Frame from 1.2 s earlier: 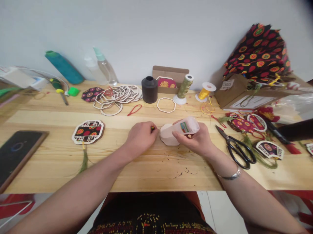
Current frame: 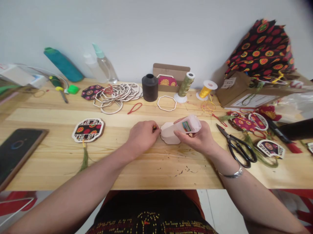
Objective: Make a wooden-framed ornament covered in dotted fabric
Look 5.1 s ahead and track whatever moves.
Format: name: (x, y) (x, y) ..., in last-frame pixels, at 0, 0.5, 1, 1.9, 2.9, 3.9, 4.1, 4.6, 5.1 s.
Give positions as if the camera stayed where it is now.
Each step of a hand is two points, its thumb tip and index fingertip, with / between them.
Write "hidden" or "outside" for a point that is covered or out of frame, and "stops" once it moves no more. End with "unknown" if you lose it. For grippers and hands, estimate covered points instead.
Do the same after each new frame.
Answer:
translucent glue bottle: (183, 127) (185, 127) (185, 127) (189, 129) (193, 128) (202, 122) (202, 122) (195, 128) (218, 108)
right hand: (175, 132)/(178, 131) (176, 134)/(180, 134) (175, 133)/(176, 128) (181, 136)/(186, 137) (185, 135)/(191, 136) (194, 128)/(200, 129) (193, 128)/(201, 129) (186, 135)/(193, 136) (220, 106)/(207, 108)

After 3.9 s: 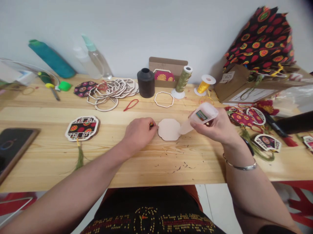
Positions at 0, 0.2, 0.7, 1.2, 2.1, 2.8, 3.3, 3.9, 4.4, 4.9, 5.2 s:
translucent glue bottle: (200, 117) (199, 118) (192, 124) (216, 102) (198, 112) (189, 119) (223, 93) (201, 83) (196, 88) stops
black dotted fabric piece: (151, 124) (151, 124) (151, 125) (151, 125) (151, 125) (151, 125) (151, 125) (145, 117) (148, 123) (165, 128) (166, 119)
left hand: (156, 126)/(155, 129) (155, 126)/(155, 129) (156, 126)/(156, 129) (155, 126)/(155, 129) (155, 126)/(155, 129) (155, 126)/(155, 129) (155, 126)/(155, 129) (152, 115)/(153, 113) (154, 110)/(162, 108) (164, 113)/(175, 112) (170, 121)/(171, 118)
right hand: (192, 124)/(198, 125) (190, 124)/(199, 124) (184, 132)/(190, 132) (218, 100)/(204, 103) (187, 116)/(192, 120) (181, 124)/(186, 126) (203, 108)/(231, 83) (193, 93)/(198, 85) (191, 97)/(197, 84) (169, 118)/(172, 123) (173, 117)/(173, 118)

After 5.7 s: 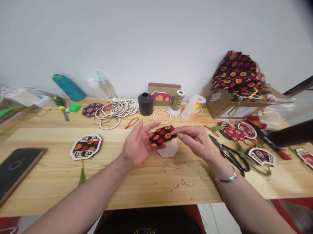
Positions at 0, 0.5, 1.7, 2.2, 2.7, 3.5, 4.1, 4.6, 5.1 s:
black dotted fabric piece: (162, 136) (166, 138) (169, 145) (167, 142) (168, 140) (166, 136) stops
left hand: (146, 119)/(163, 123) (163, 135)/(162, 126) (166, 141)/(168, 140) (159, 135)/(164, 133) (159, 130)/(166, 134) (161, 137)/(164, 127) (159, 136)/(163, 127) (160, 141)/(164, 128) (163, 140)/(165, 128)
right hand: (176, 133)/(170, 135) (171, 131)/(170, 123) (176, 134)/(175, 138) (176, 123)/(173, 136) (174, 136)/(176, 137) (178, 120)/(176, 135) (174, 133)/(176, 137) (173, 133)/(175, 136) (175, 135)/(174, 134)

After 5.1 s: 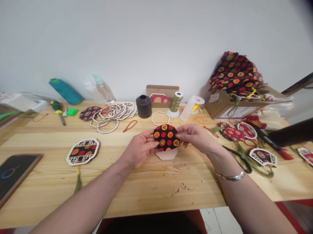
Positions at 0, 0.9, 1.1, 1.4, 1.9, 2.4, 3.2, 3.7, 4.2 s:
black dotted fabric piece: (166, 137) (166, 138) (165, 138) (165, 137) (166, 138) (167, 141) (163, 136) (164, 148) (158, 133)
left hand: (163, 143)/(164, 130) (162, 141)/(164, 130) (161, 141)/(163, 129) (161, 142)/(163, 129) (157, 142)/(164, 130) (162, 137)/(165, 133) (157, 139)/(160, 127) (170, 147)/(172, 143) (159, 134)/(160, 129)
right hand: (174, 137)/(173, 137) (176, 124)/(171, 135) (179, 122)/(171, 135) (173, 134)/(175, 137) (174, 134)/(175, 135) (173, 134)/(174, 136) (173, 135)/(173, 137) (172, 139)/(171, 139) (166, 140)/(167, 139)

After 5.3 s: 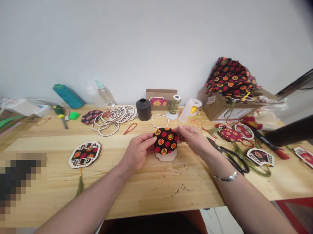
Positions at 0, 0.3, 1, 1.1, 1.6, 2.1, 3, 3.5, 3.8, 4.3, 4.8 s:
black dotted fabric piece: (165, 141) (164, 140) (165, 141) (163, 142) (156, 142) (155, 144) (157, 147) (158, 148) stops
black scissors: (227, 154) (227, 154) (227, 154) (227, 154) (221, 156) (223, 154) (183, 168) (177, 170) (177, 169) (178, 171) (182, 173)
left hand: (161, 138)/(161, 135) (159, 137)/(159, 135) (159, 135)/(161, 135) (163, 139)/(164, 136) (161, 139)/(160, 134) (161, 140)/(156, 135) (164, 142)/(160, 137) (164, 143)/(160, 138) stops
right hand: (176, 125)/(170, 135) (179, 123)/(172, 136) (172, 133)/(174, 138) (170, 135)/(171, 139) (222, 145)/(218, 142) (231, 162)/(228, 153) (177, 163)/(174, 167) (170, 165)/(172, 170) (169, 163)/(172, 171) (170, 164)/(176, 173) (171, 167)/(183, 177)

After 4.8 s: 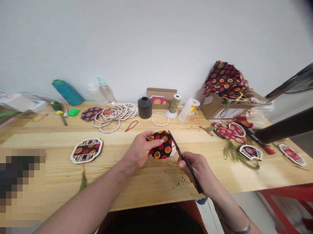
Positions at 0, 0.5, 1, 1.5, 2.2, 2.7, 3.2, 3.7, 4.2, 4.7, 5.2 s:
black dotted fabric piece: (160, 144) (159, 143) (152, 136) (151, 135) (152, 136) (152, 137) (152, 137) (160, 142) (165, 147) (167, 139) (168, 138)
black scissors: (186, 162) (198, 154) (221, 148) (221, 147) stops
thin dark red fabric scrap: (173, 147) (173, 147) (173, 147) (173, 147) (170, 147) (171, 147) (190, 130) hidden hidden hidden hidden
left hand: (167, 140)/(162, 135) (165, 138)/(160, 134) (158, 132)/(156, 128) (158, 131)/(156, 127) (158, 131)/(157, 127) (159, 132)/(157, 127) (159, 133)/(158, 128) (151, 126)/(162, 130) (150, 124)/(168, 133) (157, 133)/(165, 133) (162, 138)/(166, 133)
right hand: (174, 159)/(184, 169) (186, 151)/(194, 161) (220, 150)/(225, 152) (194, 146)/(191, 145) (172, 146)/(172, 149) (174, 145)/(174, 148) (191, 130)/(192, 133) (179, 124)/(176, 127) (170, 136)/(170, 139) (175, 131)/(176, 134) (178, 123)/(177, 134)

